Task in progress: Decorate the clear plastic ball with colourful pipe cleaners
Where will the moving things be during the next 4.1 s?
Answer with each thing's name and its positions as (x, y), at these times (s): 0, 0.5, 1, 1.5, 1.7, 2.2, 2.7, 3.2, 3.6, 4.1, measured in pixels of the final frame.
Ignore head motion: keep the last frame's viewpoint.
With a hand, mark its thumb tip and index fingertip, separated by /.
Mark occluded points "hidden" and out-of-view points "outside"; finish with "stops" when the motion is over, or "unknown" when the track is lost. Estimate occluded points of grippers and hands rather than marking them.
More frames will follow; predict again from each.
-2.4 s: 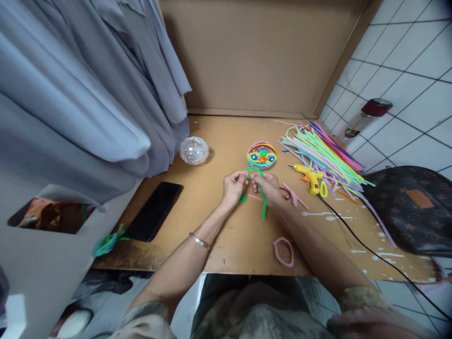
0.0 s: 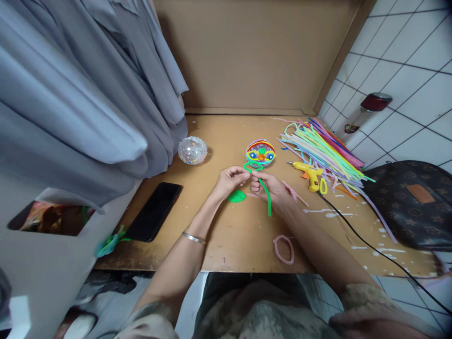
green pipe cleaner: (259, 179) (256, 181) (255, 171) (254, 169) (255, 168) (256, 169) stops
left hand: (253, 176)/(247, 176) (252, 177)/(244, 175) (251, 175)/(244, 176) (252, 170)/(245, 174) (249, 168)/(248, 170) (247, 168)/(243, 171) (248, 172)/(246, 171) (251, 170)/(245, 175) (246, 164)/(244, 170) (247, 168)/(241, 170)
right hand: (247, 170)/(253, 175) (244, 174)/(251, 179) (246, 174)/(252, 179) (248, 172)/(253, 176) (251, 170)/(257, 175) (248, 171)/(253, 177) (246, 176)/(249, 179) (243, 177)/(248, 183) (247, 173)/(251, 176) (244, 176)/(252, 181)

